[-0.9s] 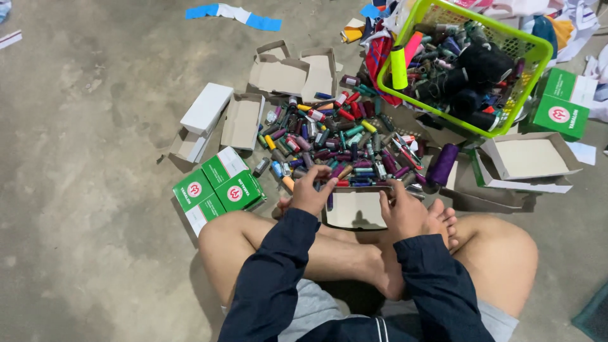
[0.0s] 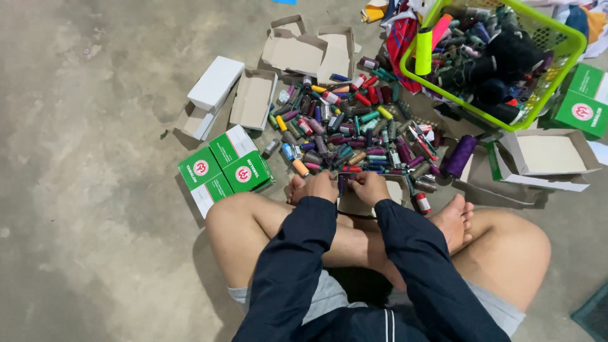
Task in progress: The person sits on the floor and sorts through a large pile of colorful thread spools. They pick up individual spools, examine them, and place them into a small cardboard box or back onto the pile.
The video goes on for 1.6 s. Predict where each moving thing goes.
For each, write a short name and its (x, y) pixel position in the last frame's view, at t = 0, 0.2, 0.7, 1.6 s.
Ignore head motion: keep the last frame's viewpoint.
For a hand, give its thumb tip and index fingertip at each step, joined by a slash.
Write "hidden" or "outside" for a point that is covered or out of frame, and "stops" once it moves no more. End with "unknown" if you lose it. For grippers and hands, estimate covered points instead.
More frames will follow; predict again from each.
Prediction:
right hand: (350, 183)/(355, 180) (350, 187)/(354, 183) (356, 181)/(355, 177) (356, 143)/(351, 140)

